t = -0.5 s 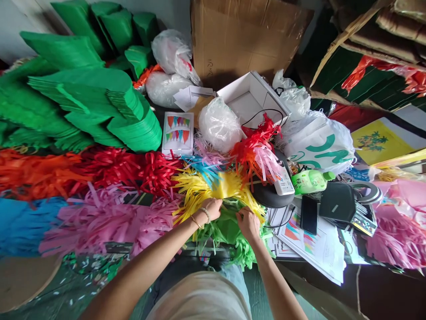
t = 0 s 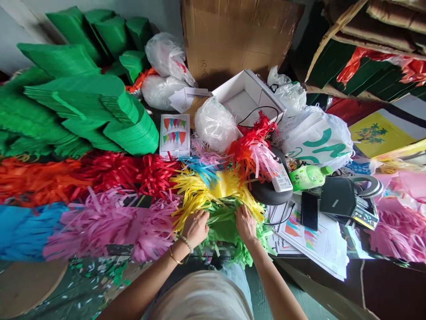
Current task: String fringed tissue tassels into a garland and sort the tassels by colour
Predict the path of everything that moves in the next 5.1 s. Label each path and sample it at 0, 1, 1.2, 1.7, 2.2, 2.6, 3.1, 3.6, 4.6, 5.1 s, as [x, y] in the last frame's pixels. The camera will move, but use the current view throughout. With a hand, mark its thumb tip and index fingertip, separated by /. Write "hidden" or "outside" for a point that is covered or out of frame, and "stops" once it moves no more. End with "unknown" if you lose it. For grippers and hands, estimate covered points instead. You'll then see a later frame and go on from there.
left hand: [203, 224]/[208, 219] [220, 226]/[231, 214] [220, 223]/[232, 214] [217, 223]/[228, 215] [216, 222]/[227, 214] [219, 218]/[223, 217] [217, 206]/[216, 206] [223, 216]/[231, 212] [222, 212]/[224, 212] [220, 207]/[221, 206]
right hand: [238, 212]/[237, 214] [237, 216]/[236, 212] [238, 224]/[234, 218] [242, 228]/[236, 218] [237, 228]/[237, 215] [237, 221]/[233, 220] [240, 213]/[238, 209] [243, 215]/[240, 211] [237, 216]/[235, 216] [239, 210]/[239, 212]

